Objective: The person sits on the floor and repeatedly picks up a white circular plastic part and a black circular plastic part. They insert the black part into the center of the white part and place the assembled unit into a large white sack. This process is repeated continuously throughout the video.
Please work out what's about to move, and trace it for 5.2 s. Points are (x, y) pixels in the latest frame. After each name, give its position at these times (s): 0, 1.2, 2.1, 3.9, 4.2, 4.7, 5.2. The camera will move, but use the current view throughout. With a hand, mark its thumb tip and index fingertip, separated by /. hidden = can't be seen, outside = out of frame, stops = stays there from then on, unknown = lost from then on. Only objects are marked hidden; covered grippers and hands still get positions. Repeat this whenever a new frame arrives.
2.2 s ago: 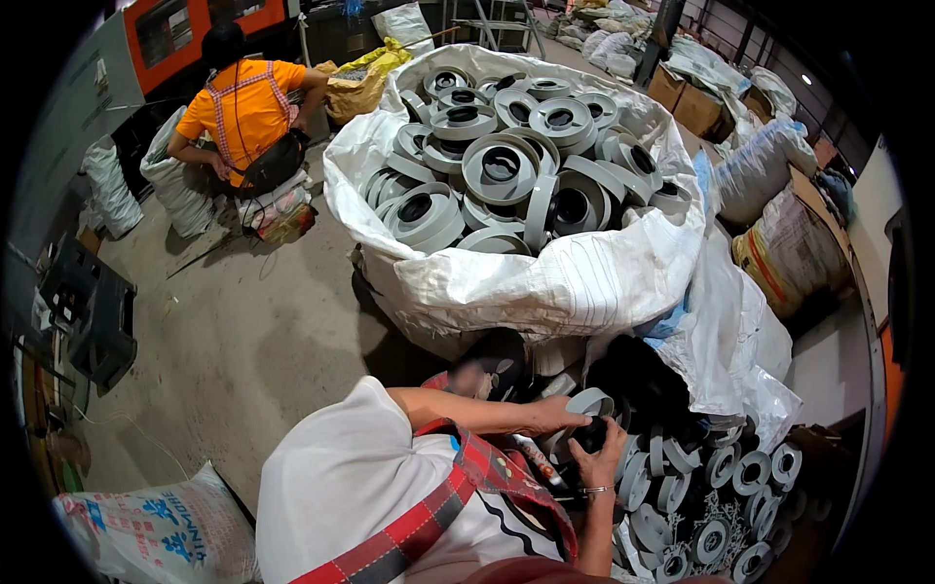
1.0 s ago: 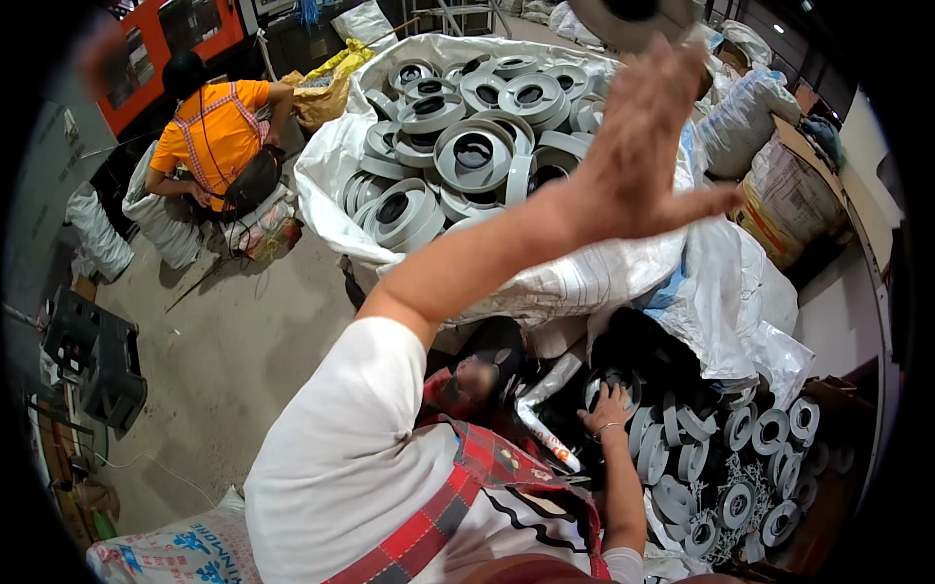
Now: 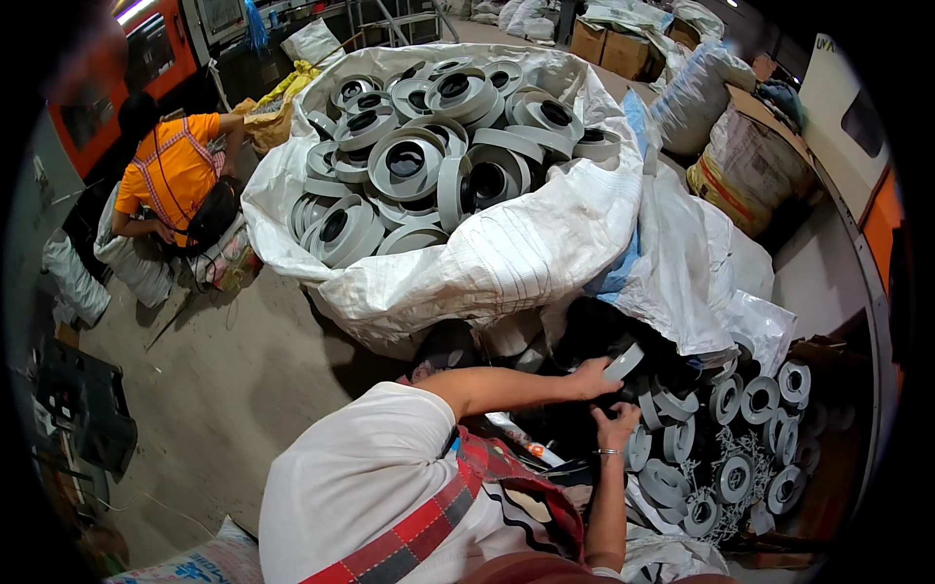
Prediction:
grey-white plastic ring: (622, 364) (564, 385) (540, 386) hidden (480, 98) stops
black round plastic insert: (609, 409) (567, 400) (549, 404) hidden (480, 95) stops
grey-white plastic ring: hidden hidden hidden hidden (675, 390) (530, 368) (515, 377)
left hand: (617, 385)/(610, 369) (552, 394)/(549, 395) (532, 406)/(535, 404) (521, 407)/(526, 388) (533, 402)/(537, 379) (528, 355)/(531, 359) (527, 370)/(526, 372)
right hand: (594, 410)/(614, 408) (552, 412)/(580, 382) (537, 424)/(558, 384) (603, 425)/(621, 395) (681, 393)/(693, 372) (552, 412)/(576, 388) (567, 403)/(575, 401)

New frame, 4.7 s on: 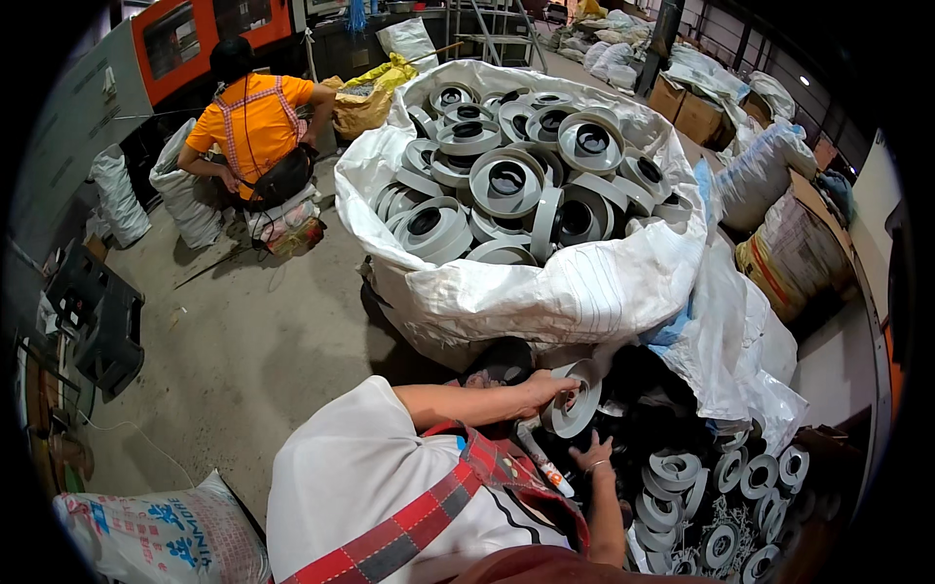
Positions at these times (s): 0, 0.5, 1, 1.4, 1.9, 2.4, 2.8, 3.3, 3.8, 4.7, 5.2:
grey-white plastic ring: (573, 399) (556, 404) (578, 420) (595, 402) (696, 220) (634, 156) (634, 156) (634, 151) (691, 195) (560, 121) (538, 128)
black round plastic insert: hidden (603, 428) (577, 438) (603, 418) (694, 214) (634, 154) (634, 154) hidden hidden (560, 121) (538, 128)
left hand: (576, 386)/(576, 390) (570, 400)/(568, 401) (574, 422)/(568, 428) (582, 435)/(593, 389) (670, 310)/(686, 226) (583, 401)/(597, 366) (581, 387)/(597, 356) (634, 183)/(655, 159) (679, 223)/(673, 202) (640, 299)/(662, 231) (569, 412)/(583, 389)
right hand: (574, 447)/(600, 429) (592, 440)/(599, 440) (568, 456)/(593, 418) (599, 422)/(584, 431) (618, 434)/(642, 423) (621, 474)/(626, 475) (616, 471)/(630, 470) (615, 467)/(628, 468) (648, 411)/(669, 398) (638, 480)/(674, 468) (665, 486)/(683, 471)

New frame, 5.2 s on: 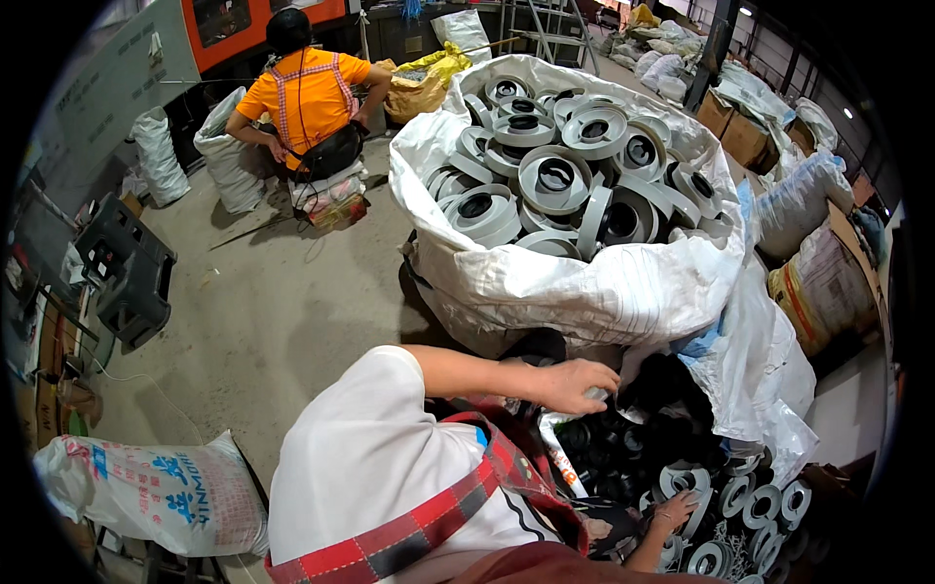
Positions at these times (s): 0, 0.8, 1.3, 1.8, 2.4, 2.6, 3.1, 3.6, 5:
grey-white plastic ring: hidden (641, 426) (608, 390) (581, 395) (585, 397) (585, 398) (595, 392) (612, 412) (635, 413)
black round plastic insert: hidden hidden hidden hidden hidden hidden (660, 455) (620, 427) hidden
grey-white plastic ring: hidden hidden (669, 430) (684, 470) stops
left hand: (600, 411)/(616, 390) (633, 410)/(633, 405) (602, 421)/(605, 398) (596, 402)/(589, 402) (595, 406)/(591, 401) (594, 408)/(587, 394) (611, 406)/(600, 390) (616, 418)/(616, 418) (612, 436)/(645, 393)
right hand: (672, 506)/(692, 494) (688, 443)/(675, 423) (654, 431)/(664, 443) (579, 466)/(618, 448) (593, 474)/(601, 467) (590, 468)/(600, 467) (663, 450)/(663, 458) (609, 439)/(645, 414) (620, 427)/(647, 409)

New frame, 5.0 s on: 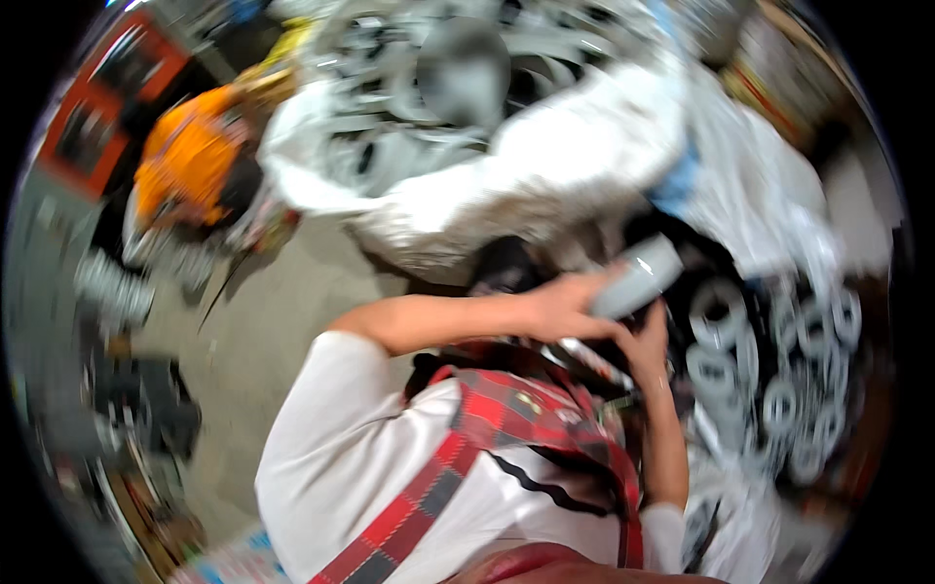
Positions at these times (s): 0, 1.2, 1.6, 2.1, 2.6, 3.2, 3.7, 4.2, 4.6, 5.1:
grey-white plastic ring: (637, 279) (458, 35) stops
grey-white plastic ring: (717, 312) (726, 302) (604, 308) (570, 295) (600, 288) (588, 299) (573, 297) (573, 303) (573, 307) (570, 292)
black round plastic insert: hidden hidden hidden (667, 319) (605, 311) (589, 332) (572, 335) (573, 339) (573, 343) (579, 305)
left hand: (607, 333)/(624, 269) (595, 290)/(603, 264) (590, 290)/(599, 298) (581, 285)/(583, 292) (593, 309)/(589, 300) (586, 309)/(586, 317) (569, 321)/(568, 322) (568, 325)/(567, 325) (568, 326)/(567, 328) (562, 318)/(565, 312)
right hand: (614, 315)/(639, 280) (710, 296)/(719, 295) (644, 326)/(650, 318) (656, 324)/(667, 328) (601, 332)/(614, 283) (594, 358)/(594, 308) (568, 354)/(579, 311) (574, 360)/(581, 312) (578, 364)/(579, 315) (582, 316)/(579, 327)

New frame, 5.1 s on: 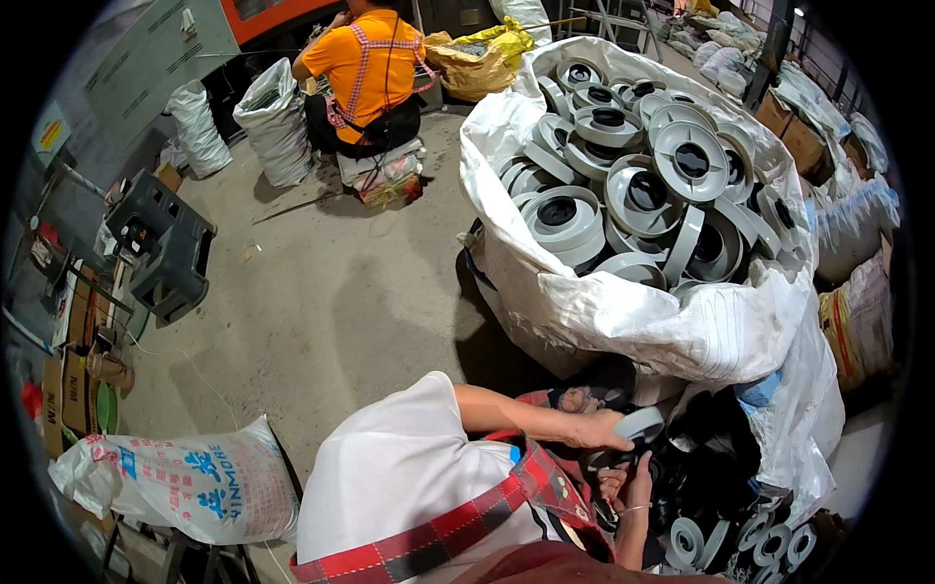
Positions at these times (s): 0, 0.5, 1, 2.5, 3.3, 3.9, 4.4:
grey-white plastic ring: (638, 426) (804, 176) (694, 107) stops
black round plastic insert: (643, 442) (816, 184) hidden hidden hidden hidden hidden
grey-white plastic ring: hidden hidden (689, 539) (648, 436) (608, 476) (628, 459) (650, 441)
black round plastic insert: hidden hidden hidden (667, 465) (636, 504) (659, 494) (666, 477)
left hand: (630, 448)/(631, 442) (788, 331)/(815, 218) (667, 446)/(678, 428) (658, 446)/(654, 449) (632, 465)/(626, 468) (643, 471)/(643, 469) (651, 480)/(652, 467)
right hand: (639, 452)/(625, 456) (676, 479)/(692, 474) (680, 533)/(689, 536) (643, 466)/(668, 447) (609, 509)/(637, 472) (621, 490)/(656, 466) (652, 473)/(616, 480)

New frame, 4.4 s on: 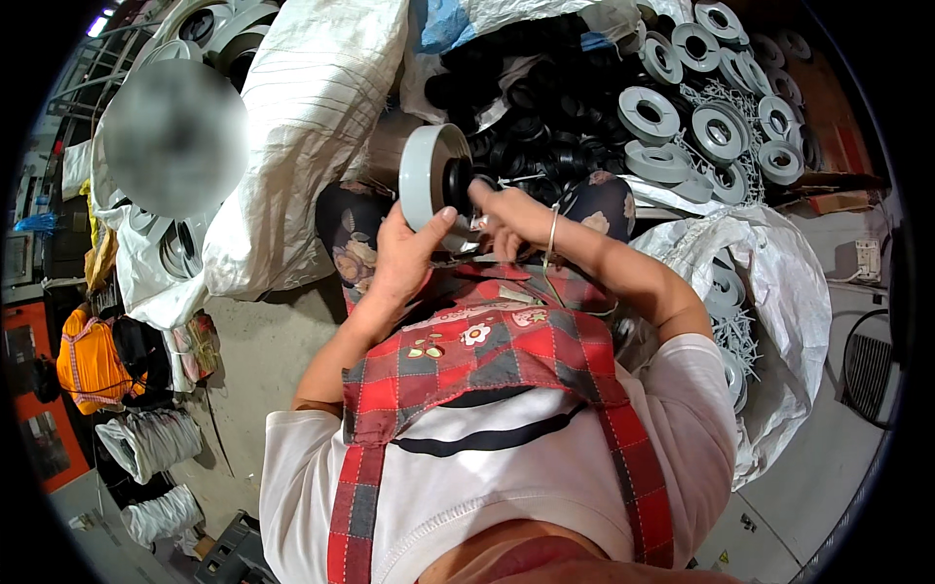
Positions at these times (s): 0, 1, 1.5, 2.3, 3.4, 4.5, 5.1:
grey-white plastic ring: (431, 178) (189, 164) stops
black round plastic insert: (462, 182) (181, 164) stops
grey-white plastic ring: hidden (489, 163) (436, 169) (456, 168) (456, 154) (131, 36) (144, 42)
black round plastic insert: hidden hidden hidden (470, 198) (473, 162) hidden hidden
grey-white plastic ring: hidden hidden hidden hidden hidden (677, 186) (465, 176)
left hand: (449, 210)/(444, 196) (458, 158)/(467, 159) (430, 174)/(433, 176) (450, 183)/(456, 191) (462, 187)/(450, 166) (331, 72)/(296, 22) (448, 175)/(456, 166)
right hand: (466, 188)/(476, 223) (518, 180)/(510, 148) (564, 132)/(561, 113) (489, 211)/(450, 172) (478, 164)/(477, 156) (633, 181)/(655, 177) (513, 147)/(517, 146)

